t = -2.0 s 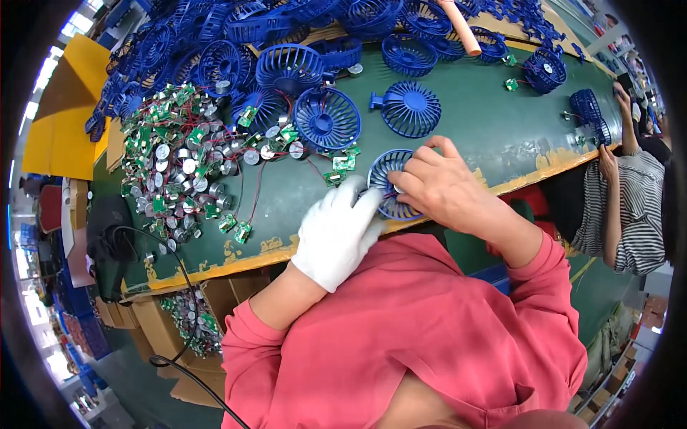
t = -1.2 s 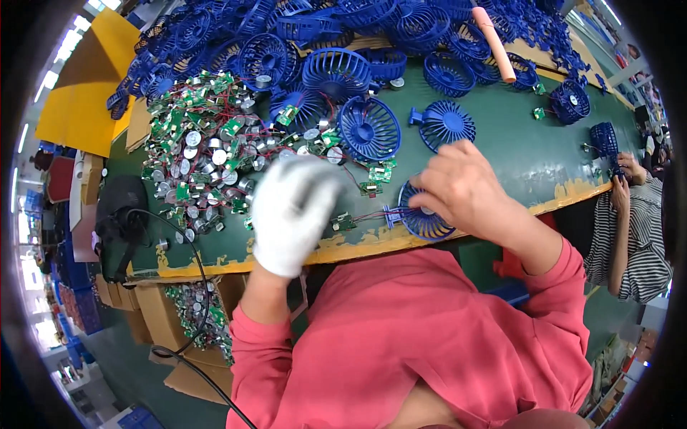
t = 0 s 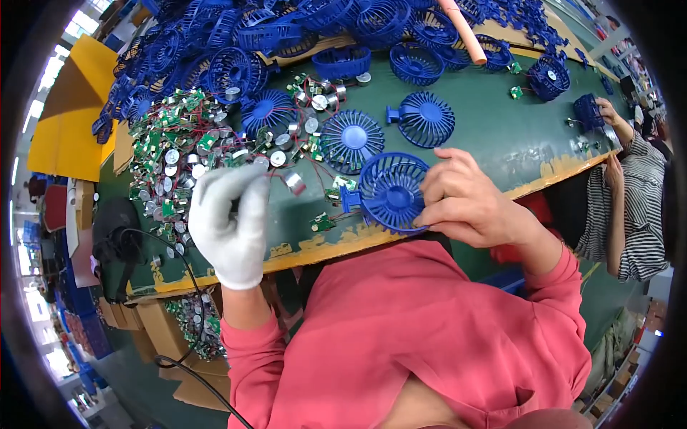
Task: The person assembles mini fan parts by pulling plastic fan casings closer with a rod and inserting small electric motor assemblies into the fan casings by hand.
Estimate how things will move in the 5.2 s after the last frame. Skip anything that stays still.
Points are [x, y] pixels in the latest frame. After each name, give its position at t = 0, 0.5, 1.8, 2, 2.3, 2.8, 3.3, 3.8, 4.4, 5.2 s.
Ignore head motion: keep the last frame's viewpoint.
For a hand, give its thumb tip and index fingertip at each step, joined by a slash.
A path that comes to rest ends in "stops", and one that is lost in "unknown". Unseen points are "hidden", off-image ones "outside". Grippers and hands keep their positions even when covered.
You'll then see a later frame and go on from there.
blue fan casing: [395, 192] [399, 196] [406, 192] [401, 192] [410, 196] [408, 197] [408, 197] [408, 197] [408, 197] hidden
blue fan casing: [351, 140] [351, 140] [351, 140] [351, 140] [351, 140] [341, 136] [378, 97] [481, 149] [453, 148] [400, 193]
small motor with wired circuit board: [260, 166] hidden hidden [399, 194] [410, 197] [406, 197] [406, 197] [406, 197] [406, 197] hidden
small motor with wired circuit board: hidden hidden hidden hidden hidden hidden hidden [315, 121] [251, 129] [428, 228]
left hand: [259, 181]/[256, 170] [355, 240]/[355, 225] [384, 225]/[378, 213] [375, 225]/[374, 206] [372, 242]/[377, 213] [303, 428]/outside [247, 319]/[231, 304] [295, 118]/[288, 110] [211, 120]/[232, 116] [387, 257]/[400, 234]
right hand: [435, 228]/[423, 221] [397, 257]/[379, 210] [413, 212]/[399, 187] [407, 209]/[406, 188] [407, 216]/[403, 192] [338, 175]/[333, 124] [382, 127]/[380, 50] [477, 182]/[501, 120] [440, 202]/[447, 185] [414, 247]/[399, 217]

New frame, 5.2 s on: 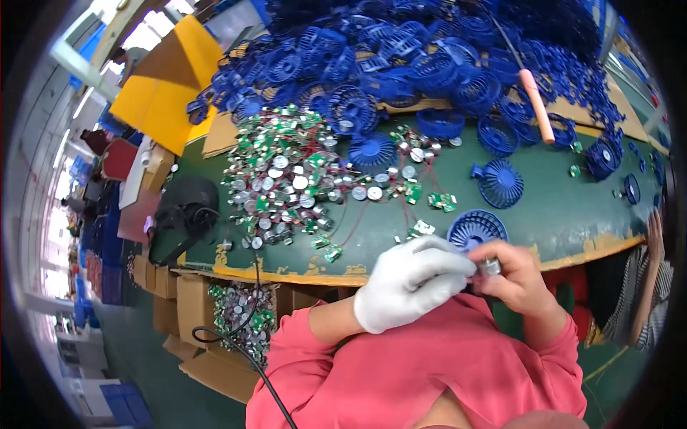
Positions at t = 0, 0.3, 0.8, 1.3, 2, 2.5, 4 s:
blue fan casing: hidden hidden hidden hidden [581, 195] [594, 168] hidden
blue fan casing: hidden hidden hidden hidden [582, 190] [597, 165] hidden
blue fan casing: [477, 236] [473, 242] [473, 244] [476, 249] [585, 187] [598, 165] [598, 165]
small motor with wired circuit board: [489, 267] [507, 236] hidden hidden hidden [600, 164] [600, 164]
small motor with wired circuit board: hidden hidden hidden hidden hidden [428, 149] [457, 254]
left hand: [456, 283]/[470, 266] [463, 278]/[469, 247] [460, 257]/[457, 243] [459, 260]/[454, 250] [423, 223]/[423, 203] [428, 161]/[418, 150] [423, 250]/[427, 255]
right hand: [473, 284]/[468, 257] [496, 249]/[491, 227] [490, 247]/[485, 225] [489, 255]/[477, 233] [577, 214]/[582, 184] [505, 208]/[518, 165] [435, 273]/[443, 231]

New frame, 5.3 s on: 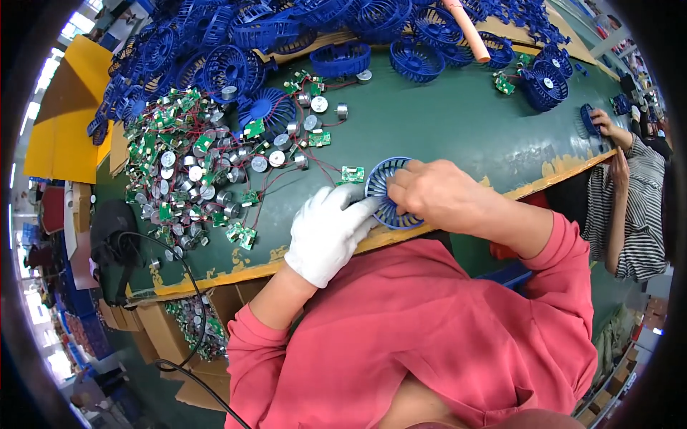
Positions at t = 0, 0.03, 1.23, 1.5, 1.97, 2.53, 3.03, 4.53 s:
blue fan casing: [493, 49] [493, 49] [493, 49] [487, 46] [488, 46] [386, 172] [401, 193] [400, 190]
small motor with wired circuit board: [302, 161] [302, 161] [302, 161] [299, 162] [285, 151] [227, 210] [353, 233] [401, 194]
left hand: [370, 222]/[373, 205] [369, 221]/[372, 205] [300, 173]/[284, 155] [306, 171]/[285, 167] [291, 160]/[280, 153] [239, 205]/[228, 192] [343, 228]/[342, 219] [367, 227]/[356, 183]
right hand: [404, 205]/[404, 194] [405, 203]/[405, 195] [467, 78]/[483, 48] [492, 53]/[488, 41] [482, 49]/[486, 42] [440, 185]/[426, 188] [437, 177]/[413, 166] [402, 233]/[394, 216]

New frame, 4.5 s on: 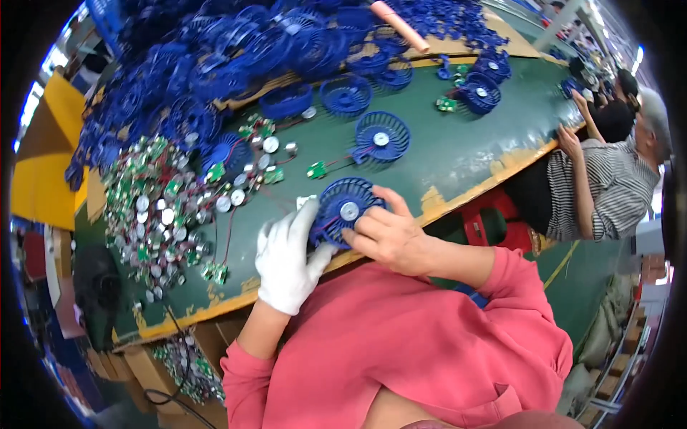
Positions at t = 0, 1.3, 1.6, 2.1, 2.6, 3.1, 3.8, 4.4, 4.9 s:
blue fan casing: [346, 223] [521, 115] [519, 105] [519, 105] hidden hidden hidden hidden hidden
blue fan casing: [350, 209] [525, 111] [522, 99] stops
blue fan casing: [345, 95] [345, 95] [345, 95] [348, 91] [365, 178] [370, 183] [315, 194] [332, 215] [337, 223]
small motor with wired circuit board: [349, 211] [527, 109] [526, 106] [525, 100] hidden hidden hidden hidden hidden
small motor with wired circuit board: hidden hidden hidden hidden hidden hidden [200, 151] [314, 232] [335, 223]
left hand: [329, 250]/[313, 210] [312, 239]/[309, 222] [321, 239]/[317, 222] [234, 202]/[229, 192] [258, 141]/[248, 136] [262, 140]/[252, 144] [186, 153]/[194, 151] [301, 247]/[306, 243] [331, 260]/[318, 229]
right hand: [362, 251]/[352, 236] [522, 129]/[524, 121] [499, 111]/[498, 94] [361, 114]/[357, 100] [392, 184]/[391, 180] [393, 183]/[387, 175] [329, 176]/[316, 177] [326, 238]/[313, 227] [348, 227]/[339, 211]

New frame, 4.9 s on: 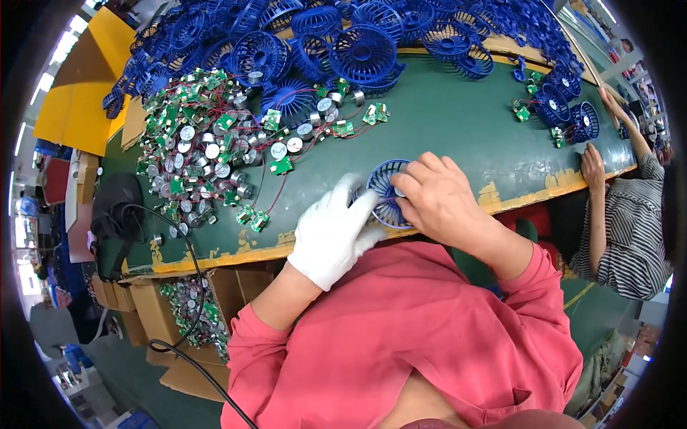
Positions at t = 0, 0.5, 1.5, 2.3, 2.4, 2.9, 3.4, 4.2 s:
blue fan casing: [396, 194] [396, 199] [388, 199] [398, 209] [398, 209] [398, 209] [398, 209] hidden
blue fan casing: [363, 55] [363, 55] [363, 55] [362, 40] [378, 24] [450, 122] [422, 189] [396, 207]
small motor with wired circuit board: [398, 193] [394, 199] [387, 201] [395, 207] [395, 207] [395, 207] [395, 207] hidden
small motor with wired circuit board: hidden hidden hidden hidden hidden [322, 110] [93, 144] [371, 236]
left hand: [378, 231]/[374, 196] [367, 226]/[373, 205] [367, 229]/[369, 211] [318, 135]/[312, 124] [324, 116]/[317, 110] [335, 121]/[321, 109] [91, 144]/[113, 103] [387, 254]/[379, 201]
right hand: [403, 202]/[398, 183] [400, 214]/[398, 195] [395, 218]/[387, 193] [395, 56]/[389, 45] [405, 51]/[402, 39] [459, 157]/[464, 143] [462, 208]/[448, 192] [380, 266]/[370, 228]

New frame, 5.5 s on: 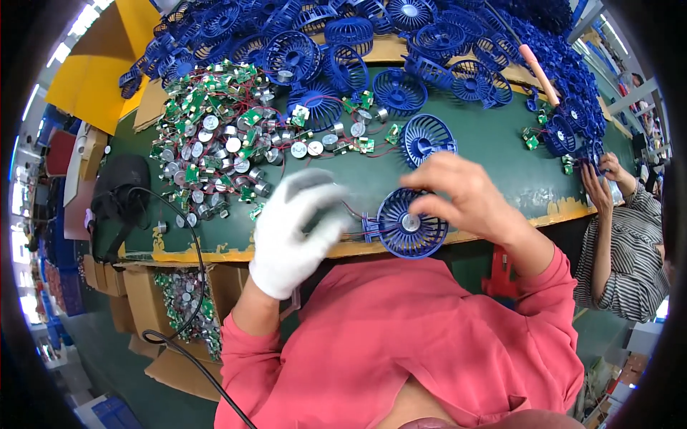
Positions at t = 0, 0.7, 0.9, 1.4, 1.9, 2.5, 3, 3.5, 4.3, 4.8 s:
blue fan casing: [427, 142] [473, 179] [484, 191] [475, 182] [408, 217] stops
blue fan casing: [399, 91] [399, 91] [399, 91] [399, 91] [399, 91] [399, 91] [399, 91] [399, 91] [399, 91] [457, 95]
small motor with wired circuit board: hidden hidden [317, 105] [231, 113] [208, 188] [376, 248] [419, 213] [412, 220] stops
left hand: [341, 220]/[341, 190] [328, 146]/[328, 135] [320, 116]/[319, 108] [238, 124]/[225, 111] [168, 197]/[214, 169] [381, 249]/[371, 203] [398, 257]/[395, 201] [383, 248]/[388, 221] [344, 189]/[343, 167] [383, 120]/[370, 116]
right hand: [409, 215]/[404, 188] [444, 204]/[453, 167] [451, 214]/[466, 177] [470, 203]/[475, 186] [446, 242]/[434, 238] [424, 271]/[415, 235] [418, 224]/[418, 203] [415, 238]/[414, 216] [413, 124]/[412, 98] [475, 88]/[462, 96]

